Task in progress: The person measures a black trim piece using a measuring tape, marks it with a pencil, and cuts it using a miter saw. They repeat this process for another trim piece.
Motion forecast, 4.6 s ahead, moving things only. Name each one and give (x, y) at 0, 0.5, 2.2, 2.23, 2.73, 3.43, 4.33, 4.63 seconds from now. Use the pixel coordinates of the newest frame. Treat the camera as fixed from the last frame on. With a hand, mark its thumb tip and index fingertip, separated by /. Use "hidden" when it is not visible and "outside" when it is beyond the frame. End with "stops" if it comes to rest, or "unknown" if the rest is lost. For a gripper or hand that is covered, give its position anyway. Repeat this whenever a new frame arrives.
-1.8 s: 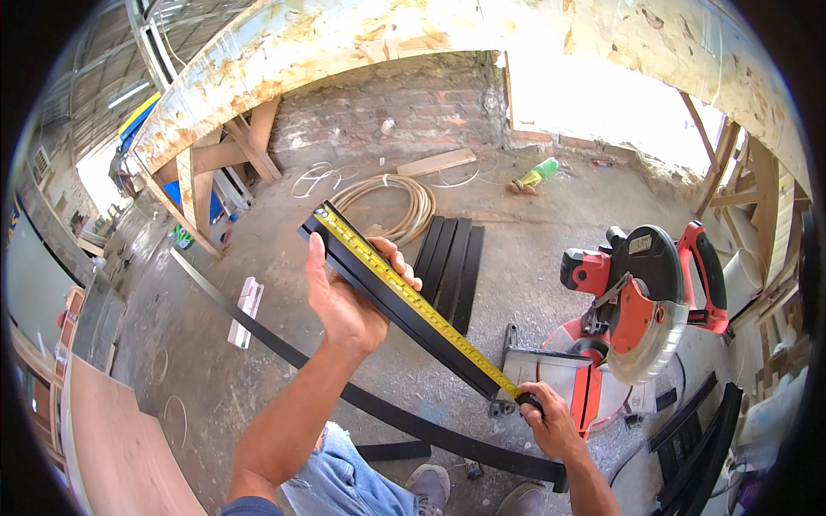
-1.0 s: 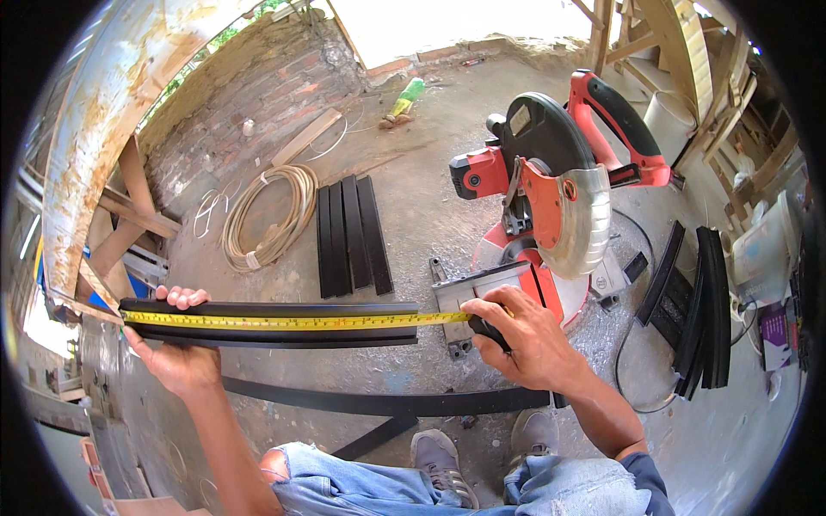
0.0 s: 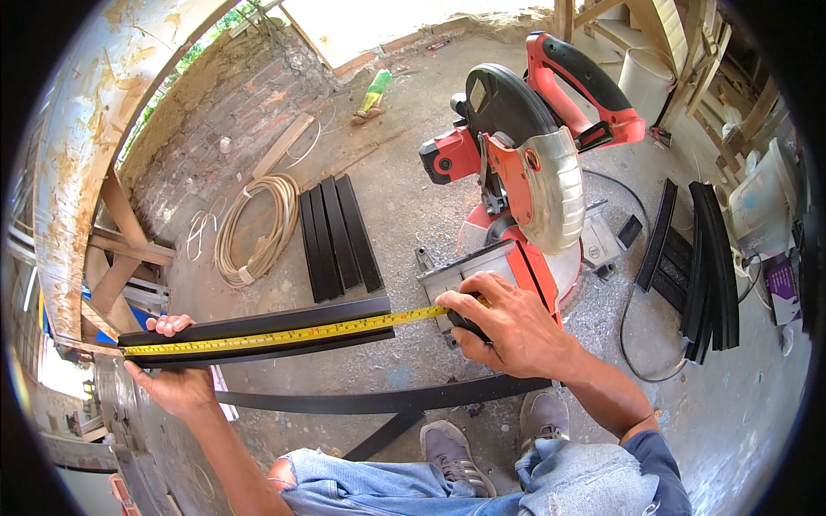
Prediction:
short black trim piece: (256, 335) (243, 338) (433, 300) (432, 300) (435, 295) stops
tape measure with yellow blade: (466, 320) (495, 311) (615, 395) stops
red and black miter saw: (520, 172) (520, 172) (520, 172) (520, 172) (532, 179) (555, 236) stops
left hand: (126, 354)/(149, 326) (124, 341)/(160, 304) (502, 285)/(509, 255) (503, 285)/(510, 255) (496, 284)/(507, 259) (500, 281)/(507, 259) (506, 279)/(509, 260) (507, 281)/(508, 261)
right hand: (462, 333)/(450, 297) (487, 332)/(478, 290) (641, 52)/(642, 34) (617, 19)/(618, 8) (588, 92)/(582, 62) (635, 272)/(665, 231) (642, 244)/(638, 216) (655, 223)/(634, 225)

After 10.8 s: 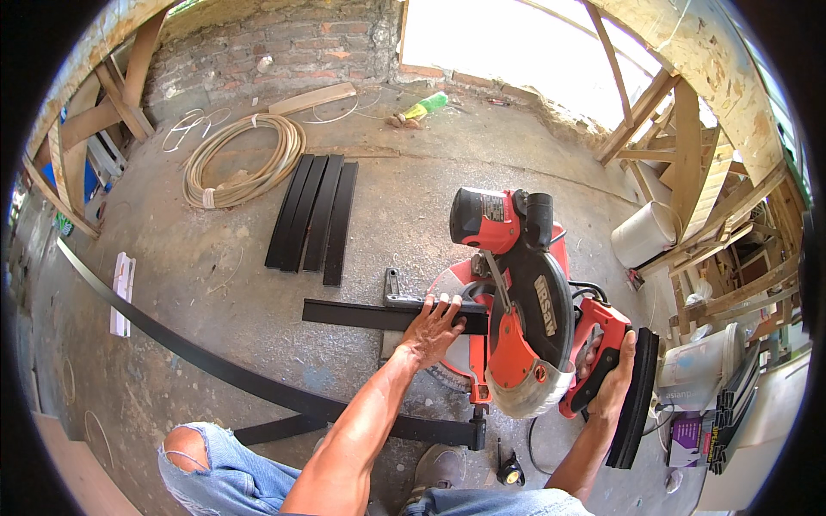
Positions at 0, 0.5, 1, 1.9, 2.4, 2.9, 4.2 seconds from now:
right hand: (638, 333)/(600, 338) (635, 333)/(599, 339) (633, 336)/(597, 341) (633, 337)/(596, 343) (631, 339)/(595, 346) (628, 345)/(593, 349) (612, 373)/(579, 369)

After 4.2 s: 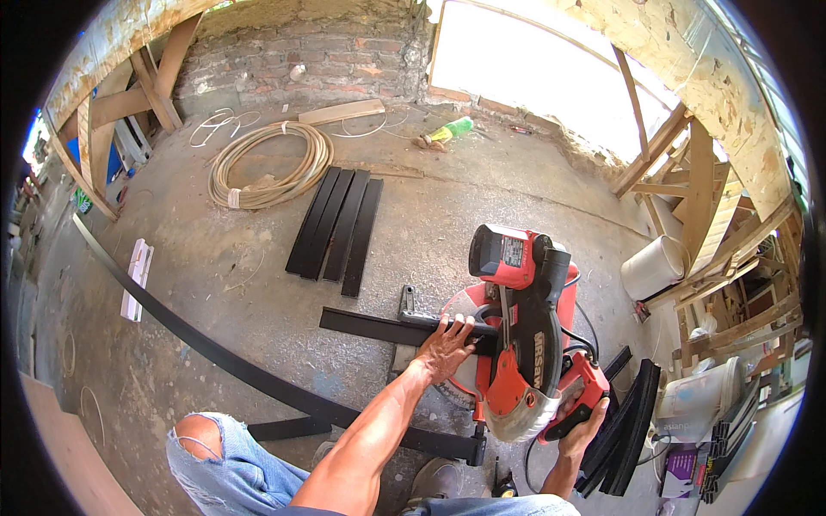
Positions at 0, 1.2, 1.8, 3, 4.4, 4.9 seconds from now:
short black trim piece: (405, 333) (401, 331) (411, 333) (292, 314) (244, 227) (292, 244)
tape measure with yellow blade: (506, 489) (506, 489) (506, 489) hidden (509, 391) (470, 375)
red and black miter saw: (525, 342) (533, 329) (557, 296) (552, 277) stops
left hand: (460, 354)/(471, 341) (452, 353)/(467, 339) (429, 356)/(453, 332) (284, 308)/(281, 298) (307, 245)/(308, 249) (286, 261)/(358, 268)
right hand: (610, 400)/(579, 395) (630, 355)/(599, 351) (649, 260)/(625, 253) (480, 481)/(496, 464) (496, 393)/(501, 374) (466, 368)/(464, 349)

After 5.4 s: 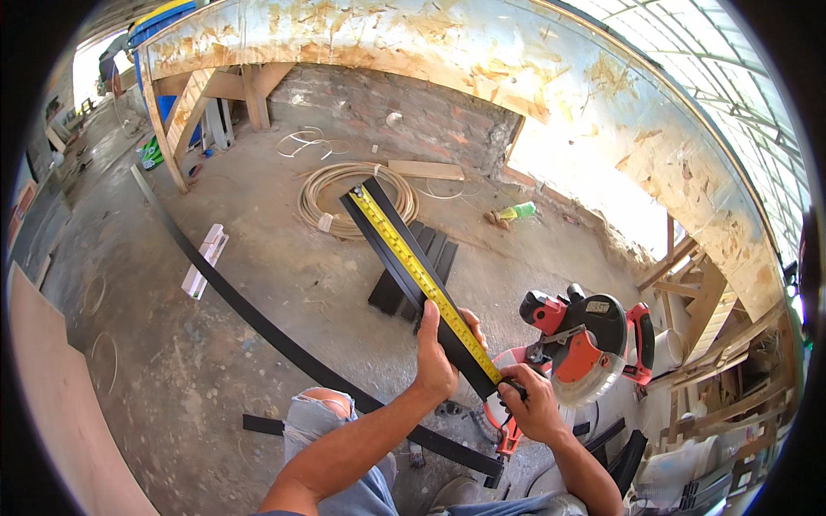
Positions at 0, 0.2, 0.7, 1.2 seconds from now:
short black trim piece: (422, 289) (397, 295) (369, 306) (369, 306)
tape measure with yellow blade: (512, 390) (517, 387) (530, 387) (531, 386)
left hand: (415, 304)/(468, 322) (362, 287)/(437, 296) (305, 273)/(375, 280) (304, 271)/(374, 281)
right hand: (503, 388)/(504, 375) (505, 391)/(510, 371) (515, 389)/(528, 365) (516, 388)/(529, 369)

